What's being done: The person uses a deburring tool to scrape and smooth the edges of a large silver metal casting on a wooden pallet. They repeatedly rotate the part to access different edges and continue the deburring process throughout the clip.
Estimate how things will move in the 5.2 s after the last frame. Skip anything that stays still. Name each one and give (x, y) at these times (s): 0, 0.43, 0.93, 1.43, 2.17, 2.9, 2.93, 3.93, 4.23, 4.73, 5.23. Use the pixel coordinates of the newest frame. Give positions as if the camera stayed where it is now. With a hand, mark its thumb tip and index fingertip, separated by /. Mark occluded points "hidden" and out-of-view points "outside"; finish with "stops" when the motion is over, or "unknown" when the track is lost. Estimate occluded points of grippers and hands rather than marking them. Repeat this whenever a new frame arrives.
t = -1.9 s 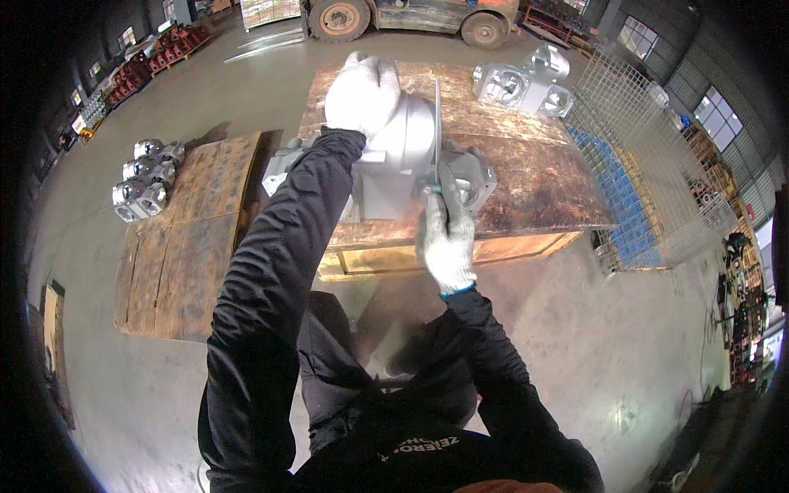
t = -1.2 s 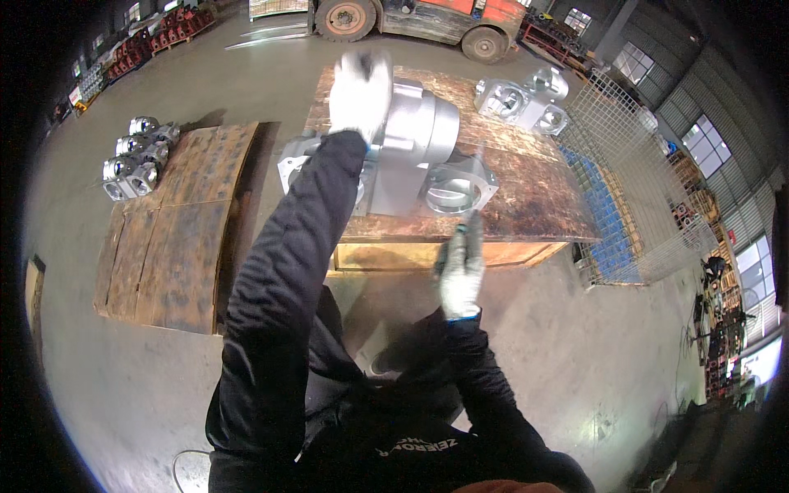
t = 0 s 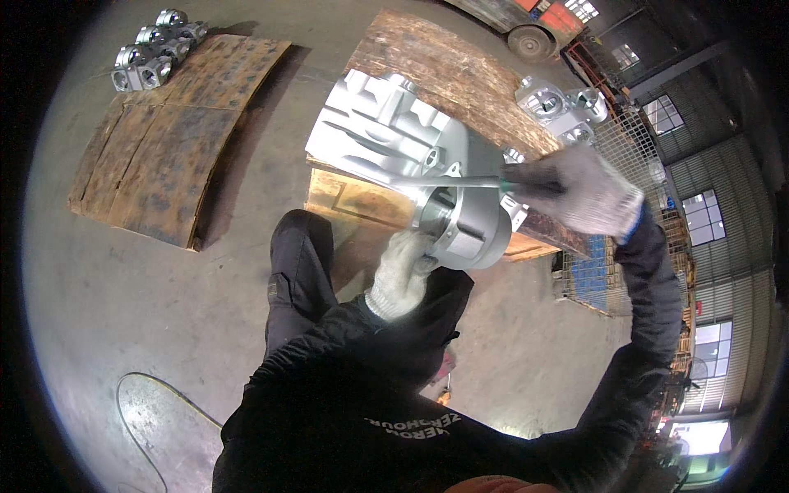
large silver metal casting: (422, 160) (425, 160) (429, 155) (430, 154) (427, 133) (447, 124) (447, 124) (433, 126) (425, 129) (430, 128) (438, 132)
green-handled metal deburring tool: (475, 182) (492, 194) (468, 183) (502, 182) (519, 116) (524, 81) (523, 81) (508, 111) (513, 95) (510, 97) (511, 150)
left hand: (432, 258)/(432, 244) (430, 246)/(433, 230) (433, 231)/(439, 213) (434, 223)/(443, 198) (472, 123)/(467, 120) (433, 71)/(404, 54) (421, 66)/(389, 49) (328, 120)/(335, 104) (321, 139)/(322, 120) (324, 144)/(314, 115) (326, 141)/(315, 122)
right hand: (519, 197)/(514, 174) (538, 223)/(526, 187) (522, 205)/(520, 176) (546, 199)/(533, 170) (548, 153)/(542, 119) (558, 119)/(551, 96) (560, 124)/(554, 101) (531, 151)/(532, 127) (547, 135)/(540, 105) (537, 132)/(544, 117) (536, 184)/(542, 167)

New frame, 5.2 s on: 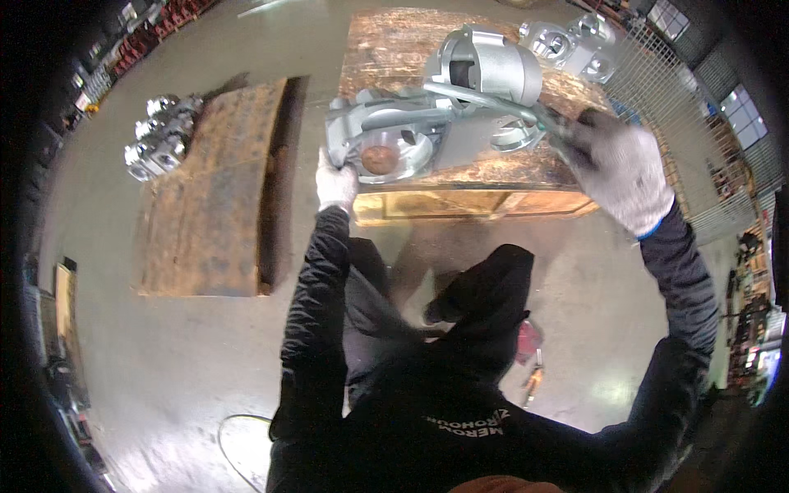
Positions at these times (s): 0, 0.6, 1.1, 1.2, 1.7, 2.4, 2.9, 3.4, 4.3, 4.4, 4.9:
green-handled metal deburring tool: (512, 107) (490, 105) (500, 130) (469, 117) (483, 151) (456, 164) (420, 179) (392, 178) (488, 157) (488, 145) (491, 145)
left hand: (339, 164)/(323, 149) (347, 164)/(335, 148) (355, 177)/(334, 156) (353, 179)/(329, 158) (353, 183)/(335, 163) (353, 183)/(329, 165) (403, 207)/(391, 189) (393, 166)/(412, 171) (456, 129)/(469, 151) (448, 120)/(467, 144) (454, 117)/(476, 148)
right hand: (552, 135)/(552, 113) (546, 163)/(529, 138) (531, 176)/(518, 154) (515, 167)/(496, 146) (501, 185)/(495, 171) (463, 205)/(467, 178) (442, 228)/(439, 202) (431, 236)/(427, 207) (521, 194)/(518, 170) (523, 175)/(517, 153) (526, 169)/(516, 151)

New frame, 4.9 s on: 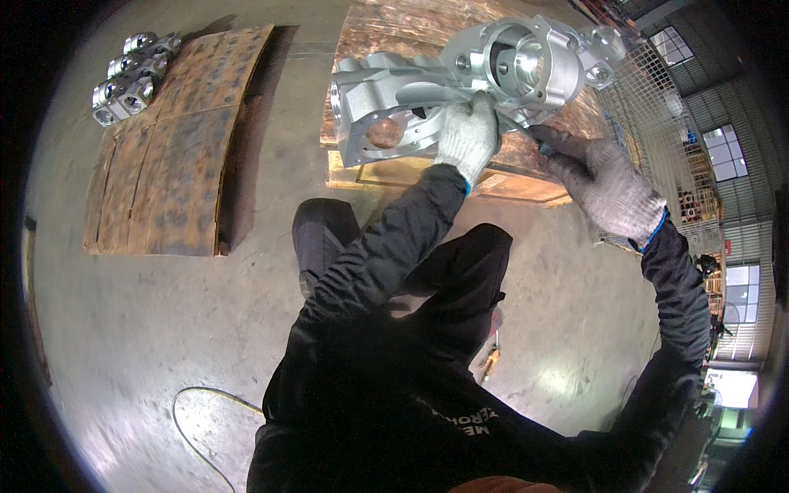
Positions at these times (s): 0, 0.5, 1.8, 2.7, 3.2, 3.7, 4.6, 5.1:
green-handled metal deburring tool: (520, 129) (521, 122) hidden hidden hidden (379, 58) (347, 52) (345, 57)
left hand: (481, 92)/(494, 127) (482, 94)/(488, 116) (354, 156)/(325, 133) (356, 165)/(327, 138) (355, 164)/(328, 141) (354, 166)/(338, 143) (340, 155)/(325, 149) (347, 152)/(325, 149)
right hand: (553, 161)/(542, 141) (552, 154)/(541, 133) (449, 75)/(450, 71) (424, 74)/(440, 73) (396, 53)/(402, 59) (365, 62)/(379, 67) (387, 50)/(362, 42) (406, 52)/(374, 47)

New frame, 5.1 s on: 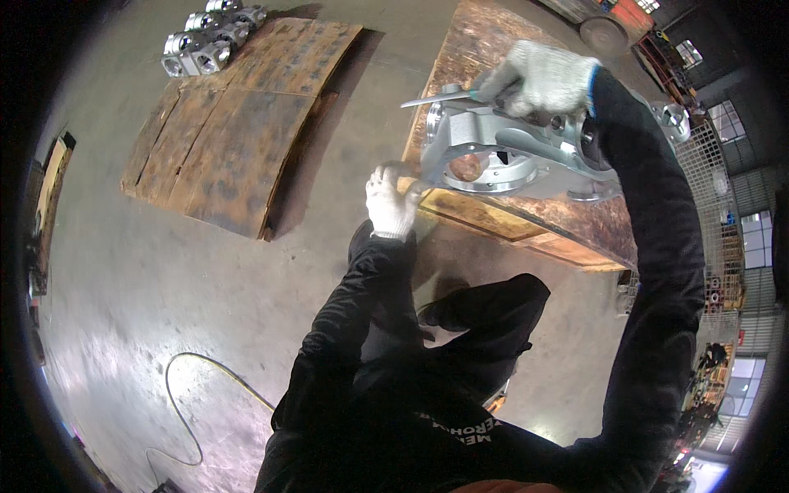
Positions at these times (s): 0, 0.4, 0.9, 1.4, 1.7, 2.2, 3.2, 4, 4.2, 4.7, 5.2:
green-handled metal deburring tool: (459, 95) (446, 103) (483, 112) (478, 126) (477, 142) (472, 160) (471, 247) (498, 253) (492, 239) (499, 243) (500, 231)
left hand: (426, 183)/(406, 173) (405, 177)/(391, 168) (378, 169)/(372, 168) (366, 166)/(363, 169) (365, 167)/(368, 165) (430, 212)/(446, 212) (449, 192)/(448, 208) (485, 195)/(487, 216) (481, 192)/(478, 207) (487, 193)/(488, 209) (492, 183)/(490, 201)
right hand: (519, 110)/(487, 93) (531, 101)/(505, 96) (529, 134)/(501, 122) (525, 151)/(502, 136) (524, 163)/(507, 147) (500, 201)/(487, 174) (482, 278)/(467, 272) (493, 289)/(491, 266) (481, 290)/(484, 266) (490, 282)/(494, 259) (495, 272)/(498, 250)

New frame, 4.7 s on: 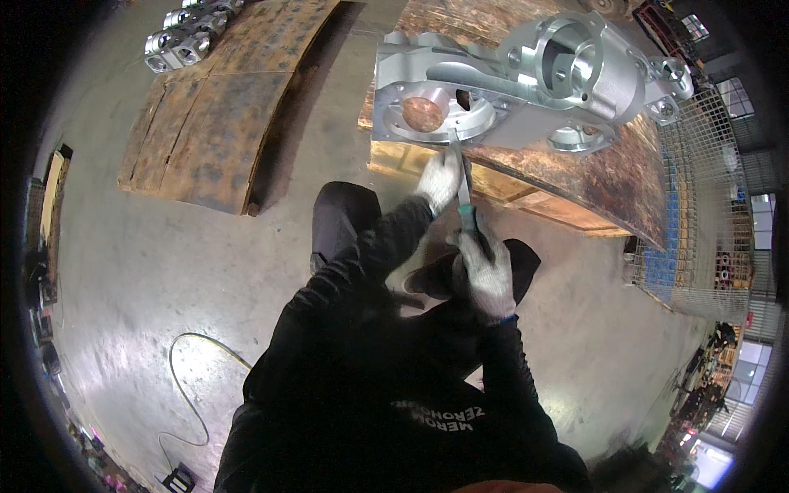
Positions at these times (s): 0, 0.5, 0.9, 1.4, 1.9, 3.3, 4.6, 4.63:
green-handled metal deburring tool: (464, 197) (466, 184) (469, 176) (472, 154) (472, 156) (459, 168) (485, 162) (489, 160)
left hand: (454, 145)/(459, 164) (457, 134)/(460, 155) (440, 137)/(440, 150) (436, 124)/(441, 144) (422, 129)/(434, 154) (420, 137)/(418, 144) (448, 131)/(452, 146) (450, 133)/(453, 146)
right hand: (456, 241)/(460, 215) (462, 229)/(466, 205) (482, 208)/(488, 187) (490, 177)/(488, 163) (476, 168)/(479, 155) (476, 190)/(476, 172) (511, 179)/(508, 162) (513, 178)/(509, 161)

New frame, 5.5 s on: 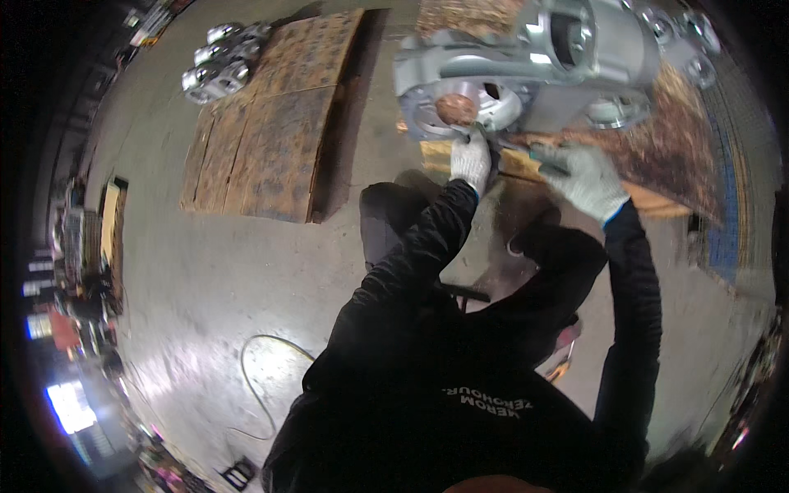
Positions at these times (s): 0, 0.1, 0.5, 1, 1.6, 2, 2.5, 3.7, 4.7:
green-handled metal deburring tool: (518, 149) (527, 146) (523, 143) (527, 146) (516, 151) (519, 162) (513, 166) (528, 190) (518, 192)
left hand: (477, 125)/(490, 142) (488, 122)/(500, 139) (487, 121)/(499, 140) (486, 121)/(499, 139) (475, 122)/(487, 141) (476, 138)/(481, 142) (469, 134)/(464, 149) (473, 141)/(465, 135) (170, 219)/(123, 241)
right hand: (544, 173)/(541, 153) (552, 169)/(547, 149) (554, 166)/(543, 146) (558, 168)/(546, 151) (547, 177)/(541, 156) (542, 184)/(539, 164) (519, 184)/(523, 167) (529, 218)/(529, 203) (512, 200)/(509, 192)

